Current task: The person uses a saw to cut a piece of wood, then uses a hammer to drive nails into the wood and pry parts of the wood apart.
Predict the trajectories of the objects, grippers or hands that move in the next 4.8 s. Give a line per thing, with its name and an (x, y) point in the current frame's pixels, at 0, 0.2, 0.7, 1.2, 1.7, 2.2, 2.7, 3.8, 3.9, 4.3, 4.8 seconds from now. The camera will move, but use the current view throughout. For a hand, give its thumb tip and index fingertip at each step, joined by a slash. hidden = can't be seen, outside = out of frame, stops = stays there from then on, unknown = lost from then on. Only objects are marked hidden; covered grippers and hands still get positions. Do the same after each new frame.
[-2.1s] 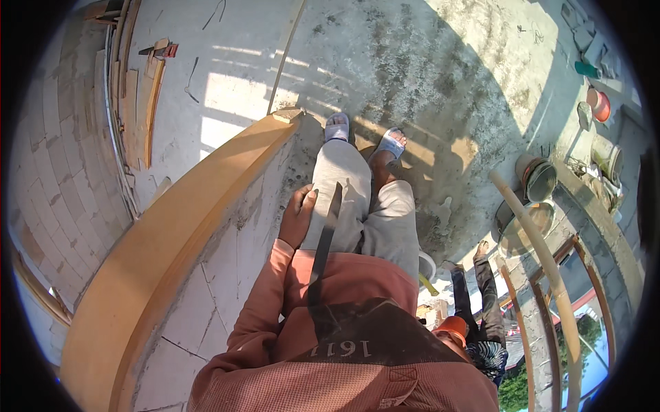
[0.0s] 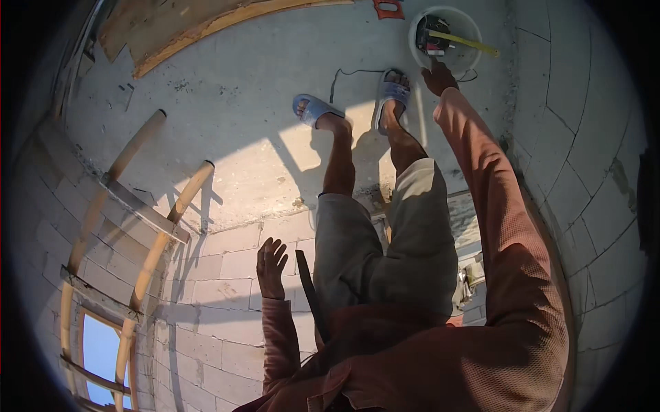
claw hammer with yellow handle: (456, 39) (456, 39) (456, 39) (456, 39) (459, 37) (487, 61) (354, 3) outside outside outside outside
long rough wooden beam: (232, 18) (232, 18) (232, 18) (265, 6) (243, 10) (255, 11) (253, 13) (238, 13) (239, 13) (234, 11) (229, 10)
left hand: (266, 248)/(271, 238) (222, 221)/(228, 215) (203, 51)/(196, 37) (217, 30)/(219, 10) (219, 25)/(223, 22) (223, 27)/(227, 37) (221, 30)/(227, 42) (221, 35)/(212, 23) (223, 35)/(213, 25) (218, 34)/(207, 22) (211, 32)/(202, 19)
right hand: (423, 65)/(426, 64) (384, 83)/(392, 74) (338, 7)/outside (460, 1)/outside (458, 51)/(463, 40) (491, 69)/(497, 80) (369, 10)/(369, 22) outside outside outside outside

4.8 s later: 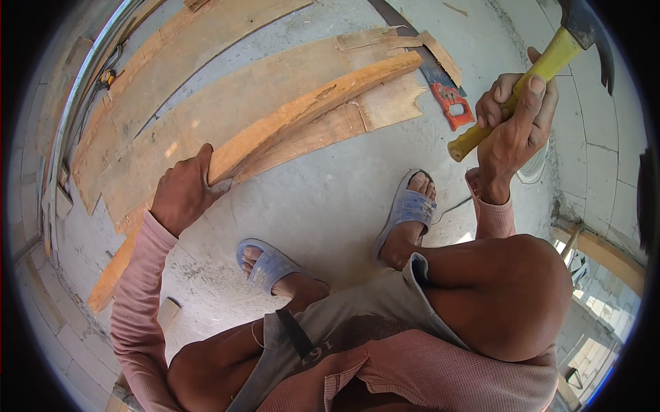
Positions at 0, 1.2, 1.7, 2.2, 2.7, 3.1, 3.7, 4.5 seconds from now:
claw hammer with yellow handle: (540, 72) (450, 111) (424, 125) (404, 132) (392, 142) (371, 146) (322, 50) (309, 92)
long rough wooden beam: (253, 142) (267, 143) (260, 147) (255, 164) (244, 133) (246, 130) (231, 144) (233, 145)
left hand: (226, 186)/(205, 161) (227, 161)/(228, 171) (226, 156)/(230, 166) (245, 138)/(276, 166) (254, 108)/(250, 116) (239, 119)/(231, 104) (242, 166)/(200, 161) (243, 164)/(203, 158)
right hand: (527, 80)/(512, 50) (450, 109)/(437, 104) (418, 127)/(414, 120) (388, 149)/(388, 146) (379, 156)/(382, 162) (363, 160)/(361, 158) (309, 79)/(298, 80) (290, 131)/(285, 107)

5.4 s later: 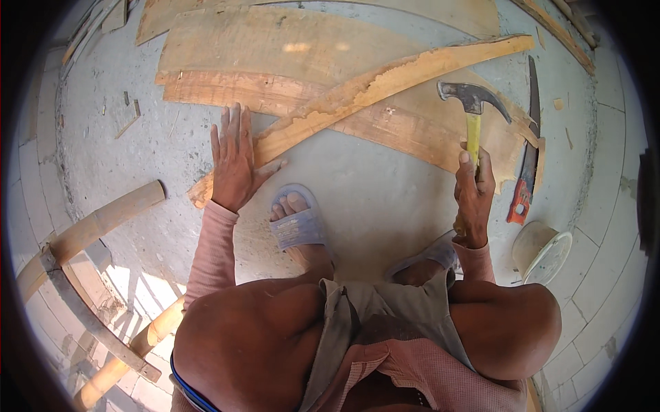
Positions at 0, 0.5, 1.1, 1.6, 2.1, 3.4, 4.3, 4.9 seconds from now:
claw hammer with yellow handle: (473, 141) (472, 149) (455, 126) (439, 124) (534, 137) (464, 162) (489, 138) (517, 99)
long rough wooden beam: (348, 97) (363, 83) (371, 86) (351, 97) (340, 100) (383, 92) (500, 62) (457, 63)
left hand: (283, 158)/(246, 109) (240, 164)/(219, 132) (242, 162)/(231, 138) (247, 159)/(234, 135) (218, 165)/(197, 143) (194, 191)/(215, 185) (363, 55)/(362, 58) (334, 61)/(366, 73)
right hand: (461, 153)/(458, 145) (464, 160)/(459, 155) (454, 144)/(462, 127) (441, 144)/(445, 127) (533, 154)/(535, 169) (465, 182)/(473, 192) (513, 152)/(494, 162) (497, 143)/(487, 154)

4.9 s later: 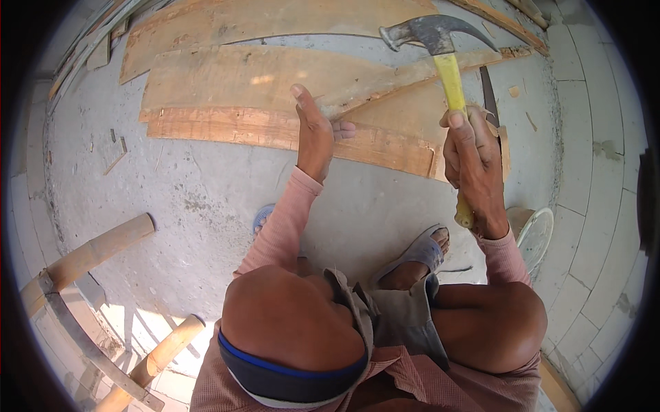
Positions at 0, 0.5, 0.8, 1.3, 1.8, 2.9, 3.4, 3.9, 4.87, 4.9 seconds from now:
claw hammer with yellow handle: (454, 95) (449, 130) (435, 136) (540, 123) (538, 162) (499, 193) (479, 215) (480, 214) (481, 145) (490, 140)
long rough wooden beam: (402, 78) (407, 94) (433, 87) (439, 91) (431, 91) (448, 98) (447, 97) (448, 113) (383, 107) (382, 110)
left hand: (296, 93)/(328, 101) (299, 97)/(326, 108) (350, 117)/(330, 113) (369, 141)/(339, 104) (346, 126)/(337, 130) (365, 122)/(349, 132) (367, 114)/(381, 145) (374, 156)/(368, 156) (275, 202)/(263, 162) (276, 201)/(263, 163)
right hand: (441, 137)/(437, 151) (422, 155)/(432, 141) (437, 155)/(435, 162) (543, 131)/(518, 131) (543, 156)/(527, 160) (499, 187)/(488, 198) (481, 206)/(473, 220) (480, 206)/(472, 219) (487, 151)/(474, 150) (499, 148)/(486, 146)

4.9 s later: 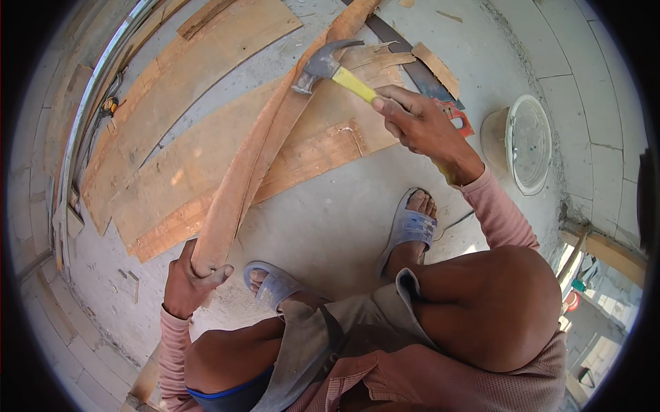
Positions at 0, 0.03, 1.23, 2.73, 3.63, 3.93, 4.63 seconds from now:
claw hammer with yellow handle: (371, 97) (378, 83) (369, 97) (102, 83) (185, 188) (214, 224) (254, 160)
long rough wooden beam: (268, 129) (269, 132) (275, 135) (206, 163) (233, 160) (239, 145) (253, 125)
left hand: (228, 272)/(206, 245) (228, 271)/(207, 245) (229, 274)/(210, 253) (141, 249)/(162, 244) (171, 228)/(191, 229) (170, 225)/(185, 225) (188, 222)/(216, 227)
right hand: (378, 101)/(373, 105) (390, 86)/(382, 90) (389, 97)/(391, 76) (137, 150)/(132, 84) (233, 193)/(193, 188) (245, 212)/(204, 209) (280, 174)/(275, 154)

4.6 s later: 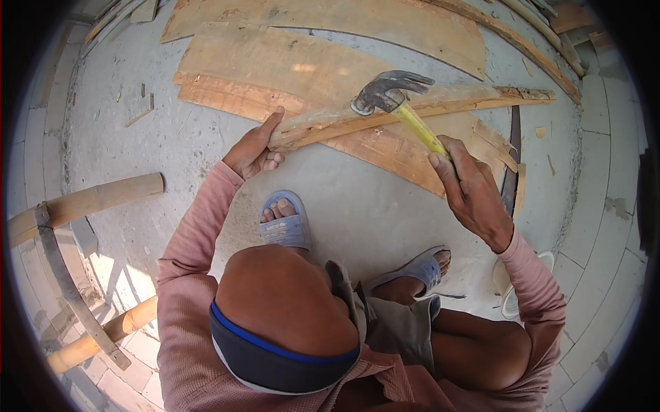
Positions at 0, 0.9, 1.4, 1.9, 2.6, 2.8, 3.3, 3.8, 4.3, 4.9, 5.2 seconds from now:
claw hammer with yellow handle: (425, 134) (507, 182) (534, 195) (552, 207) (507, 137) (507, 135) (483, 132) (499, 139) (527, 131) (512, 116) (501, 125)
long rough wooden beam: (412, 104) (400, 100) (408, 92) (379, 79) (321, 105) (316, 110) (310, 112) (304, 114) (308, 111) (309, 111) (315, 116)
left hand: (281, 108)/(292, 136) (220, 137)/(213, 115) (400, 113)/(400, 69) (320, 125)/(309, 83) (252, 160)/(248, 106) (255, 162)/(251, 107) (255, 160)/(254, 107) (252, 159)/(252, 108) (254, 159)/(256, 107) (260, 156)/(265, 103) (268, 156)/(269, 125)
right hand: (437, 162)/(441, 146) (494, 181)/(488, 189) (533, 187)/(520, 196) (552, 206)/(537, 209) (513, 128)/(499, 135) (511, 121)/(500, 133) (486, 131)/(478, 151) (501, 130)/(497, 145) (512, 116)/(508, 123) (503, 125)/(510, 123) (497, 123)/(496, 138)

